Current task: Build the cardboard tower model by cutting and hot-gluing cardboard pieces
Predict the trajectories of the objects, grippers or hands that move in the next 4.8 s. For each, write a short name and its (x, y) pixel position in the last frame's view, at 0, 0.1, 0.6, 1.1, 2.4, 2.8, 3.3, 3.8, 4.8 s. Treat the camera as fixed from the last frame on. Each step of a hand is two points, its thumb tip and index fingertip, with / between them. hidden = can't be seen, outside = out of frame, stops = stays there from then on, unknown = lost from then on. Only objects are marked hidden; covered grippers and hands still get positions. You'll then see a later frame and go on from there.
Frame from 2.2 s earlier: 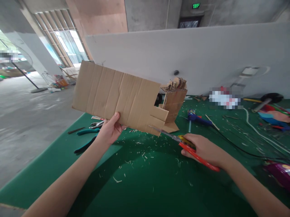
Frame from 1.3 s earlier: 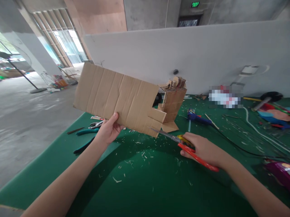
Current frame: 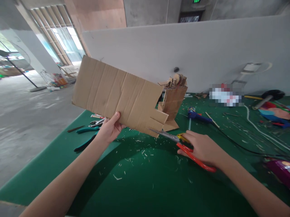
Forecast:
large notched cardboard sheet: (119, 95) (119, 96) (119, 96) (119, 96) (109, 100) (94, 80) (146, 36) (154, 69) (149, 79)
red and yellow scissors: (180, 141) (180, 141) (180, 141) (180, 142) (184, 141) (187, 145) (195, 131) (180, 132) (175, 132)
left hand: (120, 112)/(120, 107) (120, 112)/(120, 107) (120, 113)/(120, 107) (119, 113)/(119, 107) (103, 107)/(103, 104) (85, 97)/(84, 94) (120, 65)/(114, 55) (132, 77)/(131, 71) (131, 80)/(131, 76)
right hand: (177, 150)/(183, 144) (177, 150)/(183, 144) (177, 150)/(184, 144) (178, 147)/(184, 145) (182, 151)/(188, 148) (191, 159)/(186, 148) (199, 146)/(194, 136) (183, 143)/(179, 131) (176, 142)/(173, 137)

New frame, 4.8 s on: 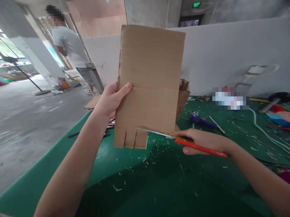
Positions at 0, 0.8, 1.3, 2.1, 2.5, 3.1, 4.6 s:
large notched cardboard sheet: (150, 84) (152, 88) (154, 82) (157, 78) (159, 77) (165, 75) (162, 74)
red and yellow scissors: (178, 139) (173, 143) (173, 144) (171, 144) (171, 143) (171, 143) (170, 140)
left hand: (131, 86)/(132, 82) (134, 87)/(137, 89) (134, 85)/(137, 86) (135, 85)/(138, 84) (136, 85)/(139, 85) (139, 86)/(140, 85) (138, 90)/(139, 86)
right hand: (179, 152)/(177, 145) (174, 156)/(177, 150) (172, 157)/(186, 148) (171, 157)/(180, 151) (171, 155)/(181, 149) (172, 155)/(179, 147) (166, 147)/(177, 143)

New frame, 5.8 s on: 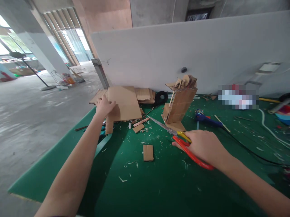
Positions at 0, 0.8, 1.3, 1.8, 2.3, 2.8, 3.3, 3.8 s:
red and yellow scissors: (178, 136) (144, 114) (139, 118) stops
cardboard tower model: (179, 105) (179, 105) (179, 105) (179, 105) (179, 105) (184, 108) (185, 108) (183, 108)
small narrow cardboard piece: (139, 128) (131, 147) (151, 138) (187, 137) (199, 130) (195, 129) (195, 130) (190, 136)
left hand: (116, 100)/(109, 95) (134, 152)/(130, 150) (151, 145)/(153, 140) (179, 132)/(179, 134) (176, 115)/(168, 105) (185, 119)/(170, 98) (184, 119)/(171, 99) (180, 118)/(172, 99)
right hand: (176, 143)/(190, 147) (144, 121)/(148, 120) (153, 137)/(147, 132) (187, 142)/(186, 133) (198, 129)/(194, 134) (195, 129)/(196, 136) (194, 130)/(195, 136) (195, 133)/(187, 133)

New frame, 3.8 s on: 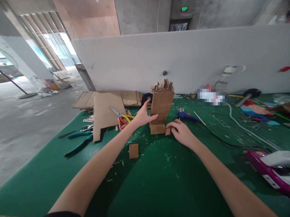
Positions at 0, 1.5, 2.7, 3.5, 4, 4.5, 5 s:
small narrow cardboard piece: (168, 130) (171, 128) (170, 128) (165, 126) (157, 136) (154, 137) (130, 125)
left hand: (158, 115)/(152, 99) (160, 118)/(155, 105) (160, 119)/(155, 106) (166, 127)/(164, 128) (156, 139)/(161, 135) (156, 139)/(155, 141) (134, 128)/(129, 125)
right hand: (173, 127)/(167, 128) (173, 132)/(169, 122) (173, 133)/(168, 124) (170, 132)/(167, 124) (185, 123)/(184, 115) (184, 123)/(183, 116) (184, 122)/(182, 118)

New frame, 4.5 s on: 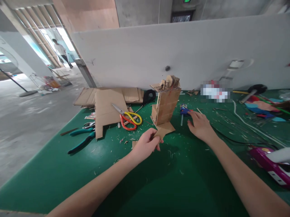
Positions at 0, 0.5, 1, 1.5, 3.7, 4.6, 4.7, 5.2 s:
red and yellow scissors: (126, 116) (126, 115) (127, 117) (146, 112) (167, 127) (165, 128) stops
small narrow cardboard piece: (159, 134) (134, 122) (115, 112) (133, 120) (144, 107) (144, 111) (141, 119) (129, 139)
left hand: (160, 136)/(159, 138) (137, 125)/(132, 122) (125, 116)/(119, 111) (145, 121)/(141, 118) (150, 107)/(147, 112) (149, 114)/(147, 116) (145, 124)/(145, 124) (136, 141)/(129, 144)
right hand: (189, 120)/(187, 113) (188, 119)/(186, 115) (164, 136)/(160, 137) (146, 134)/(147, 127) (169, 136)/(162, 138) (163, 137)/(167, 142) (162, 137)/(168, 143) (162, 137)/(163, 141)

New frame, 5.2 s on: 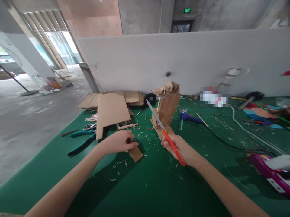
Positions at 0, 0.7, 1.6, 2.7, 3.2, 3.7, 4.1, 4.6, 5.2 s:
red and yellow scissors: (164, 133) (165, 132) (173, 129) (172, 131) (172, 132) (172, 130) (173, 129) (173, 131) (171, 132)
small cardboard rectangle: (136, 154) (137, 162) (152, 114) (150, 114) (150, 115) (151, 117) (151, 116) (145, 112) (145, 114)
small narrow cardboard piece: (130, 142) hidden (144, 128) (143, 131) (143, 131) (144, 133) (143, 132) (138, 127) (137, 128)
left hand: (137, 144)/(129, 147) (134, 163)/(135, 156) (153, 112)/(150, 119) (153, 115)/(150, 120) (153, 116)/(149, 122) (155, 118)/(151, 124) (155, 119)/(151, 125) (149, 114)/(149, 115) (148, 117)/(148, 119)
right hand: (162, 141)/(163, 145) (161, 141)/(163, 144) (173, 143)/(169, 136) (170, 142)/(170, 139) (169, 139)/(177, 142) (168, 138)/(178, 142) (170, 137)/(176, 141) (172, 142)/(170, 138) (170, 144)/(169, 141)

